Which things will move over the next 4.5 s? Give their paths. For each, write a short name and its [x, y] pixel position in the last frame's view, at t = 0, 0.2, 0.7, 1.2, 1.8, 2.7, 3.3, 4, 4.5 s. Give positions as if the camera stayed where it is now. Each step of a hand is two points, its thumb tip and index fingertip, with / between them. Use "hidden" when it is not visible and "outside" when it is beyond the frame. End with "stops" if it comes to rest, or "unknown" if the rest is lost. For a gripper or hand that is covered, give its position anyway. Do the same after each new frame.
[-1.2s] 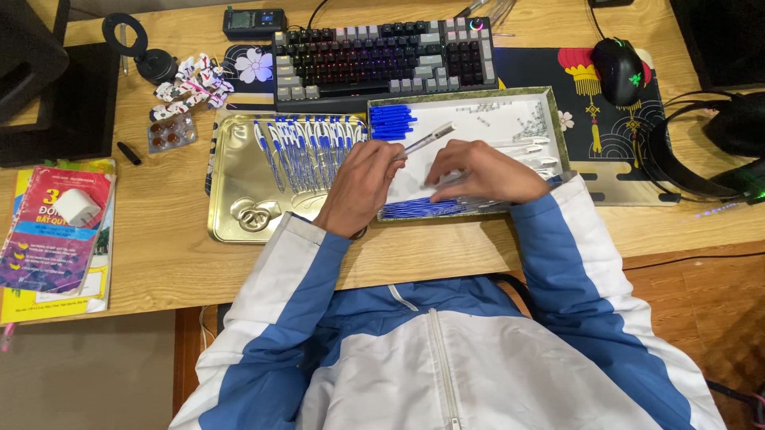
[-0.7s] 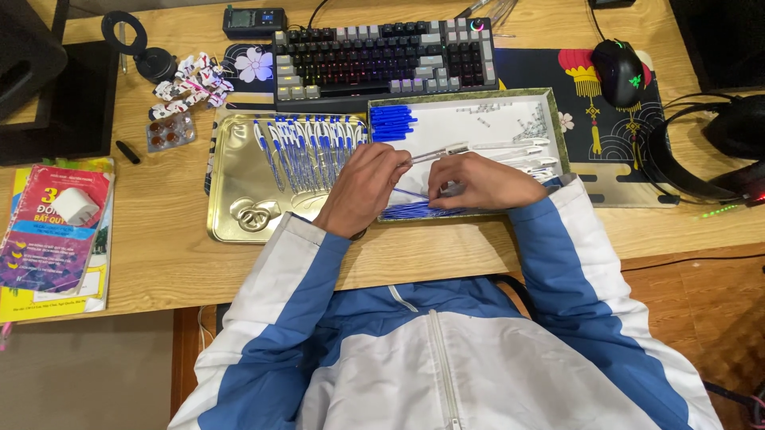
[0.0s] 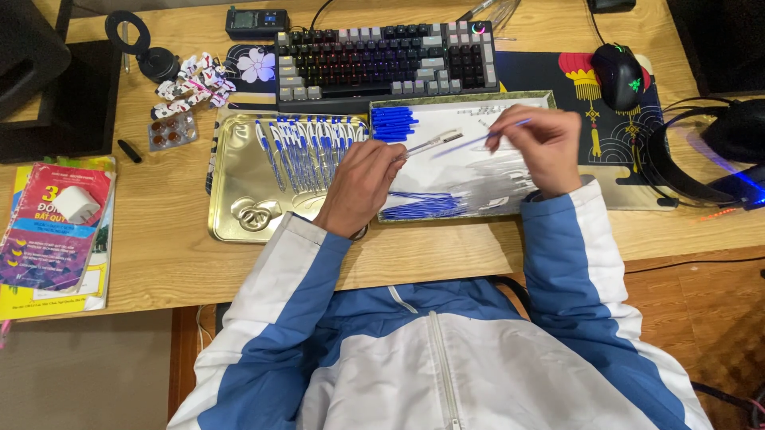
thin blue ink refill: [480, 139] [521, 109] [521, 110] [528, 109] [458, 141] [421, 149] stops
right hand: [496, 129]/[491, 132] [556, 98]/[539, 101] [556, 99]/[539, 104] [563, 94]/[546, 102] [472, 140]/[469, 132] [403, 191]/[401, 169] [406, 188]/[402, 161] [415, 172]/[416, 162] [416, 172]/[425, 169]

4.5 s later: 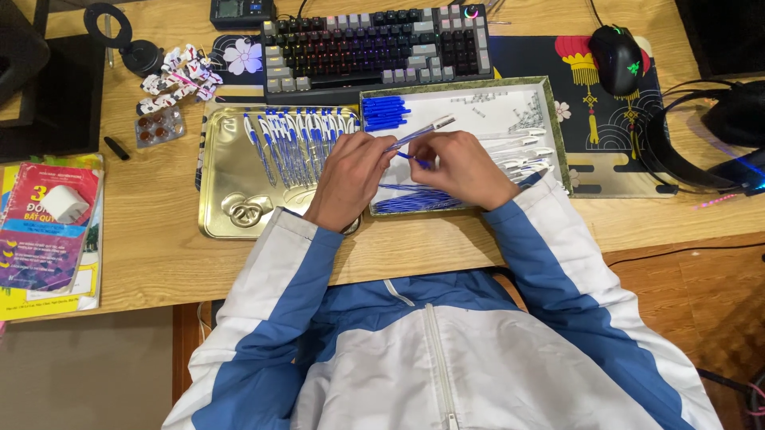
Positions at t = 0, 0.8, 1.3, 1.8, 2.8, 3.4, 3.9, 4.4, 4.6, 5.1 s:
clear pen barrel with white clip: [418, 134] [411, 135] [417, 136] [416, 136] [415, 136] [415, 148] [414, 146] [417, 159] [417, 158] [413, 142]
thin blue ink refill: [410, 139] [402, 137] [408, 138] [406, 138] [406, 139] [406, 148] [406, 146] [408, 158] [409, 159] [404, 144]
blue pen plunger: [415, 159] [472, 120] [481, 114] [477, 117] [473, 121] [469, 145] [452, 146] [453, 143] stops
right hand: [407, 164]/[416, 161] [459, 118]/[464, 111] [464, 112]/[462, 107] [461, 120]/[462, 114] [454, 123]/[451, 120] [453, 152]/[434, 143] [458, 142]/[435, 128] [446, 154]/[426, 132] [443, 156]/[420, 141] [453, 117]/[464, 160]

